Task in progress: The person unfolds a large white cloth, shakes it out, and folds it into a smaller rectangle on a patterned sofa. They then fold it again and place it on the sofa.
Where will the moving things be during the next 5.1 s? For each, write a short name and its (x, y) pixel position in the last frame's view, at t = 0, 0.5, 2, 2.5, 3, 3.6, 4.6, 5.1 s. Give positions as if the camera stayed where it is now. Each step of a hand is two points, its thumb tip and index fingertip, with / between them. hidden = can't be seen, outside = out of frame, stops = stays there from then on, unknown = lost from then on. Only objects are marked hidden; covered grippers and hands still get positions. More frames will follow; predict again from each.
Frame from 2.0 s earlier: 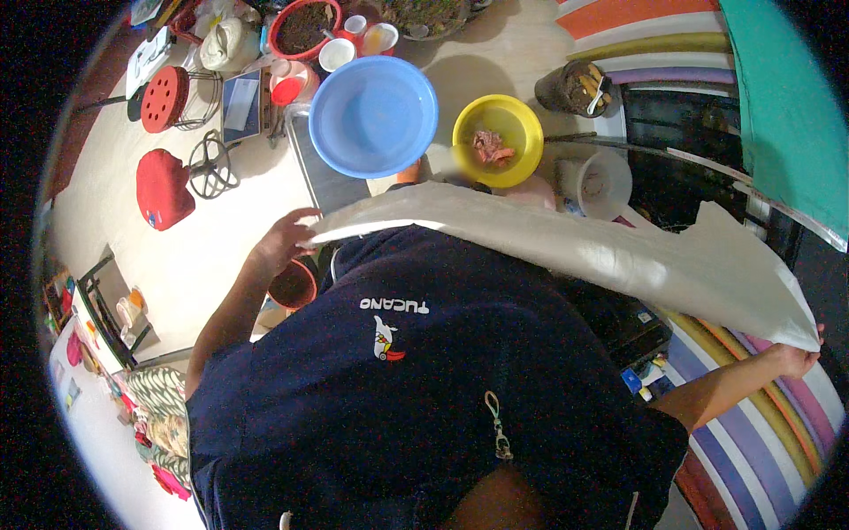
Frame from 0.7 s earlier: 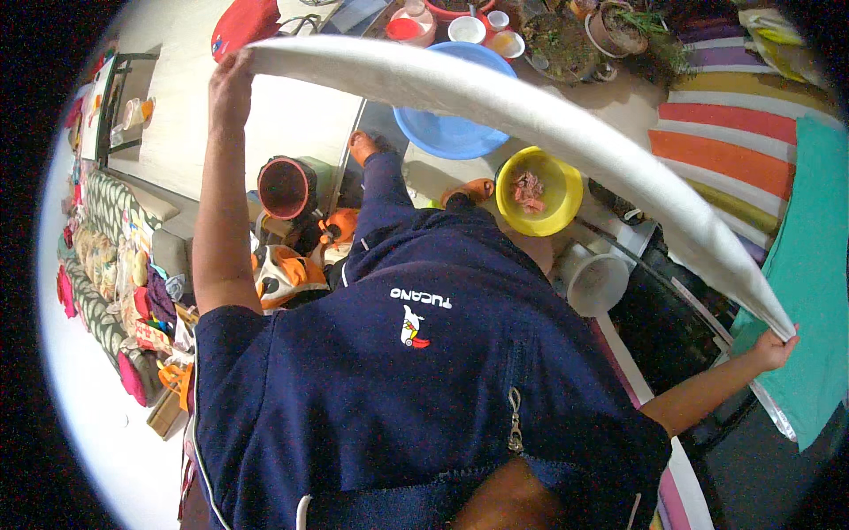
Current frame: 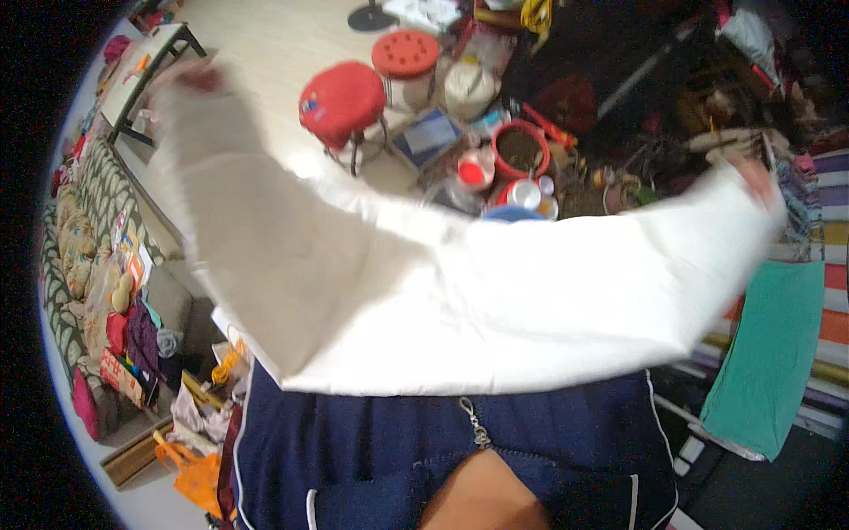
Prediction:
large white cloth: (458, 305) (297, 136) (179, 80) (123, 83) (107, 101) (90, 123) (82, 140) (71, 160)
left hand: (309, 16)/(327, 19) (199, 46)/(216, 36) (135, 66)/(144, 59) unknown
right hand: (708, 194)/(693, 166) (236, 23)/(241, 15) (148, 58)/(151, 56) (180, 68)/(166, 72) (138, 34)/(140, 28) unknown

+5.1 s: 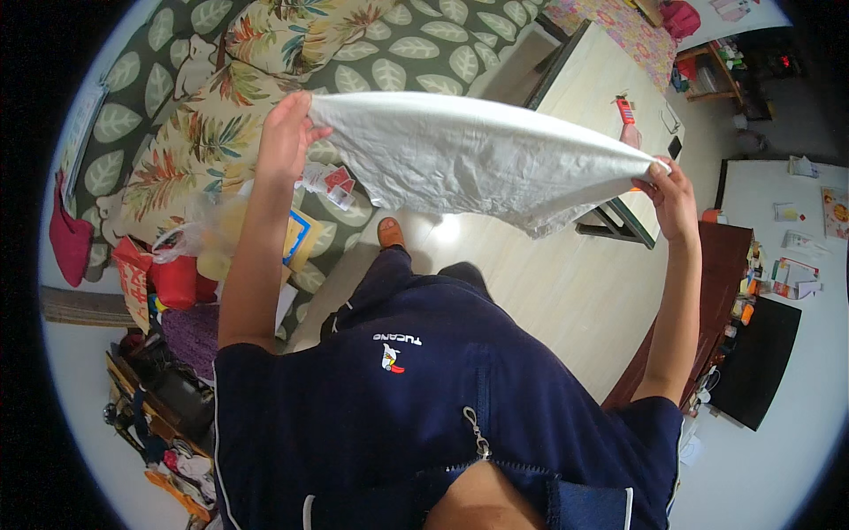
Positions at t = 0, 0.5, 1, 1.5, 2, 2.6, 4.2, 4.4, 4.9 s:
large white cloth: (475, 156) hidden (457, 97) outside (402, 21) (394, 95) (392, 88) (391, 92) (384, 88)
left hand: (306, 96)/(316, 95) outside (326, 45)/(335, 50) outside (313, 60)/(318, 68) (337, 152)/(340, 161) (335, 129)/(331, 135) (334, 131)/(333, 137) (401, 107)/(398, 112)
right hand: (656, 163)/(646, 159) (784, 56)/(783, 44) (592, 88)/(587, 88) outside (522, 44)/(519, 41) (488, 112)/(485, 111) (460, 72)/(462, 81) (461, 76)/(468, 83) (396, 67)/(386, 52)

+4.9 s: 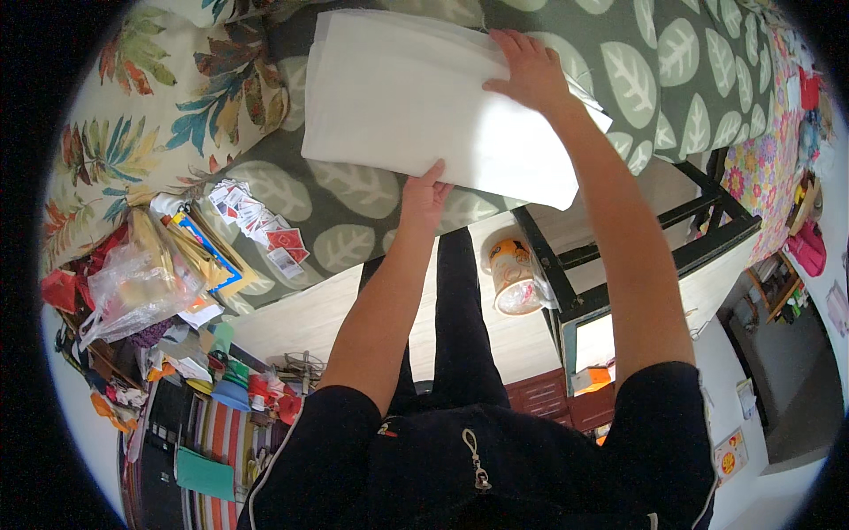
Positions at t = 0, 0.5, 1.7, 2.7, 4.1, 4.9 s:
large white cloth: (438, 103) (439, 104) (522, 136) (459, 519) outside outside
left hand: (441, 162)/(435, 156) (314, 141)/(314, 133) (473, 149)/(459, 131) outside/(391, 482) unknown
right hand: (491, 78)/(499, 32) (472, 93)/(492, 62) (575, 164)/(583, 162) (582, 244)/(555, 211) outside outside

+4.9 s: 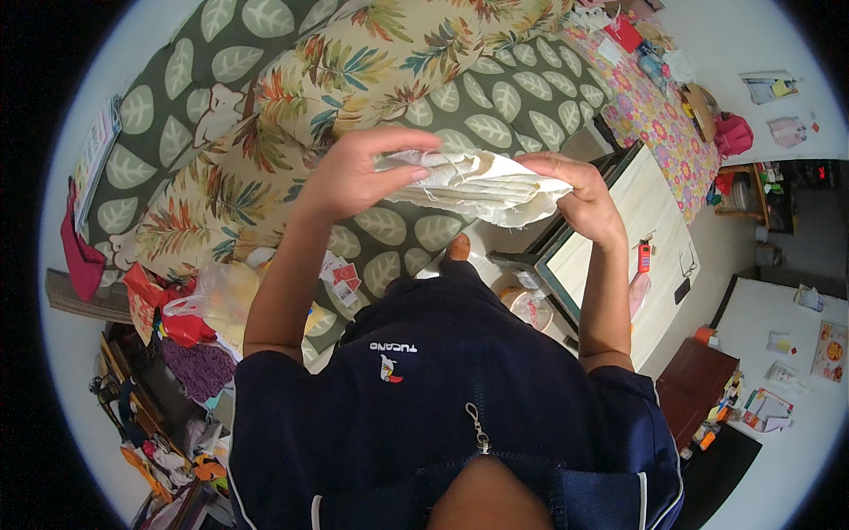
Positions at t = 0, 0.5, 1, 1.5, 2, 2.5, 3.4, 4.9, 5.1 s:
large white cloth: (480, 183) (484, 225) (477, 232) (465, 233) (463, 211) (442, 217) (461, 205) (484, 183) (480, 195)
left hand: (421, 173)/(436, 143) (459, 208)/(457, 200) (437, 214)/(443, 206) (434, 217)/(432, 215) (419, 199)/(430, 191) (421, 174)/(424, 169) (438, 155)/(433, 152) (432, 216)/(432, 196) (420, 225)/(416, 217)
right hand: (556, 196)/(519, 166) (552, 216)/(514, 194) (538, 228)/(498, 205) (519, 226)/(481, 205) (502, 219)/(480, 195) (507, 223)/(475, 199) (519, 221)/(490, 197) (548, 198)/(543, 175) (546, 205)/(542, 176)

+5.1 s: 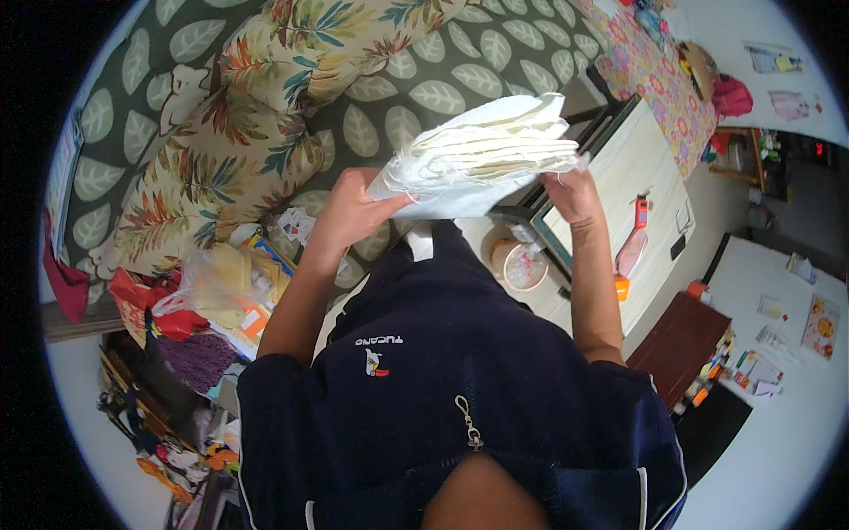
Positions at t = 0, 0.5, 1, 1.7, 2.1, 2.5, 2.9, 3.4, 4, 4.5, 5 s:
large white cloth: (478, 156) (441, 190) (444, 196) (464, 238) (507, 275) (566, 337) (580, 373) (576, 371) (569, 362) (564, 362) (548, 359)
left hand: (412, 194)/(406, 184) (371, 226)/(379, 206) (380, 228)/(381, 213) (398, 246)/(405, 227) (462, 281)/(462, 265) (533, 330)/(530, 317) (559, 363)/(557, 350) (563, 360)/(566, 348) (559, 350)/(559, 342) (547, 352)/(550, 344) (538, 355)/(539, 348)
right hand: (550, 166)/(545, 133) (486, 205)/(493, 194) (582, 164)/(560, 155) (529, 231)/(511, 233) (588, 273)/(577, 281) (582, 351)/(604, 332) (611, 380)/(607, 376) (611, 375)/(603, 376) (607, 369)/(600, 370) (601, 367)/(593, 371) (590, 370)/(583, 375)

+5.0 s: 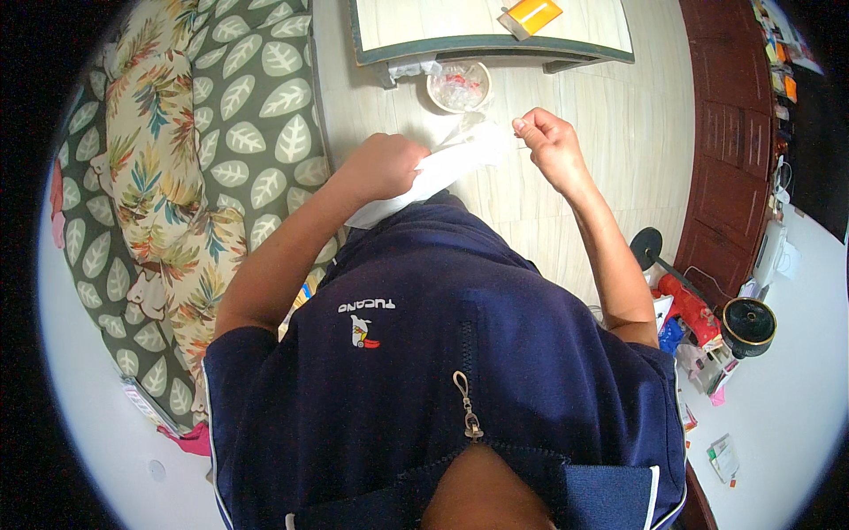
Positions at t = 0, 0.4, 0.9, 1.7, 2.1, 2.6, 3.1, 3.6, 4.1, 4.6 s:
large white cloth: (448, 162) (449, 164) (441, 198) (437, 171) (447, 175) (441, 194) (428, 190) (433, 178) (420, 161) (419, 157)
left hand: (418, 173)/(421, 163) (413, 175)/(418, 170) (404, 237)/(416, 225) (395, 215)/(393, 206) (397, 224)/(401, 199) (404, 237)/(422, 208) (381, 243)/(386, 226) (387, 214)/(385, 209) (370, 174)/(372, 185) (377, 170)/(380, 185)
right hand: (515, 122)/(519, 137) (512, 114)/(501, 135) (489, 165)/(490, 196) (499, 158)/(496, 141) (507, 158)/(509, 172) (523, 128)/(519, 156) (730, 184)/(725, 199) (506, 190)/(503, 183) (524, 160)/(518, 176) (592, 123)/(584, 132)

